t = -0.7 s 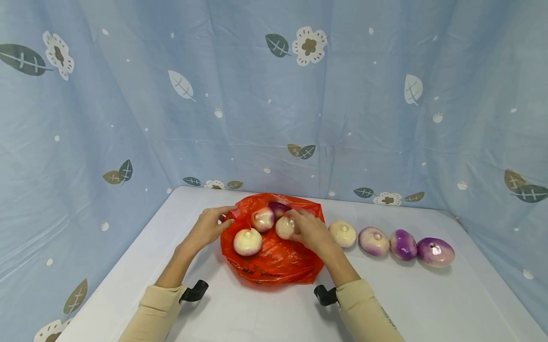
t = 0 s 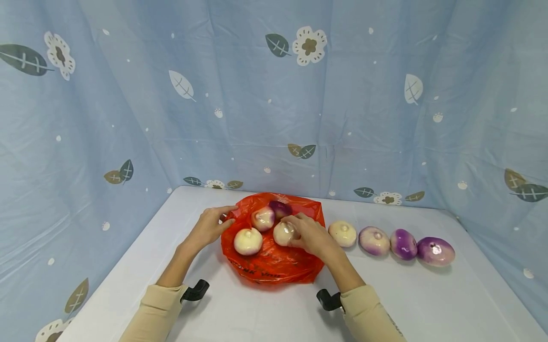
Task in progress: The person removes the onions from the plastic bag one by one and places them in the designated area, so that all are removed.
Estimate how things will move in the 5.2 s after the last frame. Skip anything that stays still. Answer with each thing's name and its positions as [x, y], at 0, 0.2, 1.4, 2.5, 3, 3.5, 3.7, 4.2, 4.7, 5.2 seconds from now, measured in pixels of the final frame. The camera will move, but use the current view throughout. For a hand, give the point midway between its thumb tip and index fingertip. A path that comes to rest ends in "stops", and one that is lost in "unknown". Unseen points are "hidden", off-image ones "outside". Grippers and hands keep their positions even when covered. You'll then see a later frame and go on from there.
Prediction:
pale cream onion: [285, 234] [283, 236] [287, 235] [299, 238] [309, 240] [318, 242] [322, 243] [333, 249] [341, 256] [346, 258]
right hand: [282, 235] [281, 236] [285, 238] [297, 242] [309, 244] [319, 246] [323, 248] [334, 254] [343, 261] [348, 263]

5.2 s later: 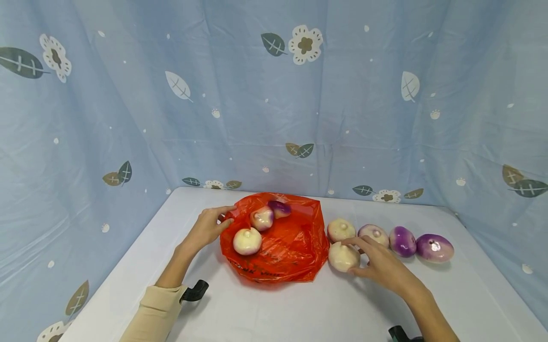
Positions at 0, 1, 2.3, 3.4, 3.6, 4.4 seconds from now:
right hand: [347, 261] [350, 261] [336, 235] [291, 239] [285, 242] [267, 249]

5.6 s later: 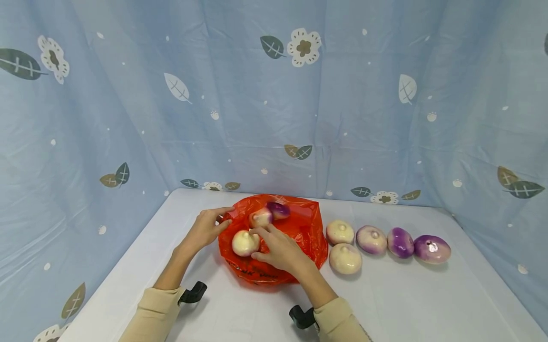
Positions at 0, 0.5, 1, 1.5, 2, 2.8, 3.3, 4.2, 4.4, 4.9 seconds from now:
yellowish white onion: [246, 243] [244, 243] [245, 243] [246, 244] [249, 246] [258, 246] [263, 245] [276, 244] [280, 244] [294, 243]
right hand: [248, 247] [242, 246] [240, 245] [241, 247] [244, 248] [252, 248] [258, 248] [272, 249] [277, 249] [291, 248]

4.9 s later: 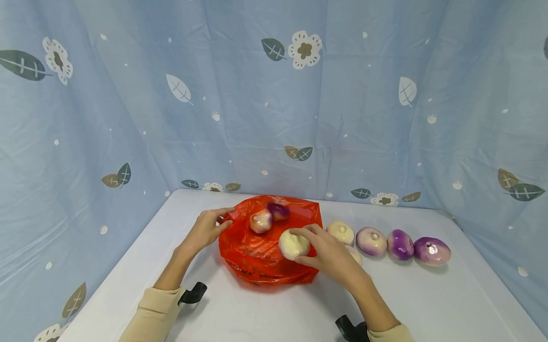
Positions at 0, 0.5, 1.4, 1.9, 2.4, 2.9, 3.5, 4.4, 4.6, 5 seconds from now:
yellowish white onion: [294, 244] [312, 243] [340, 241] [357, 244] [369, 247] [377, 253] [379, 264] stops
right hand: [291, 249] [311, 248] [340, 247] [358, 249] [371, 252] [379, 257] [380, 268] stops

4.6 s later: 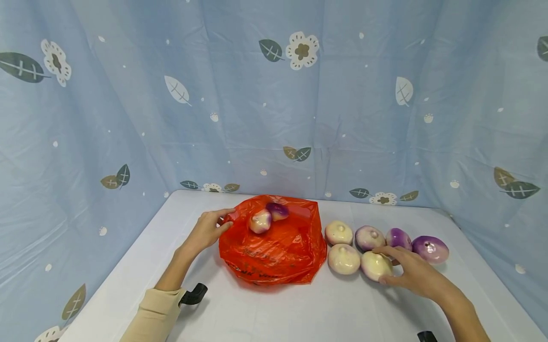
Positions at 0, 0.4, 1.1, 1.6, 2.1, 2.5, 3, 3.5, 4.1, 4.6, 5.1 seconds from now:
right hand: [377, 269] [380, 269] [379, 268] [381, 267] [367, 251] [344, 245] [307, 245] [285, 245] [275, 241] [266, 230] [260, 224]

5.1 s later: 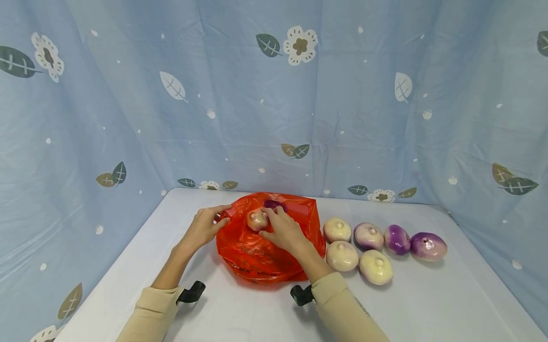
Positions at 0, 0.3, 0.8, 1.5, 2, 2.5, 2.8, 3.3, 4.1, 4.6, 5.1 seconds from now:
white and purple onion: [258, 219] [257, 218] [256, 222] [257, 222] [259, 225] [260, 227] [261, 231] [266, 235] [274, 232] [285, 231] [295, 233]
right hand: [258, 222] [254, 219] [255, 223] [256, 224] [254, 225] [254, 229] [255, 233] [260, 237] [269, 235] [278, 236] [290, 237]

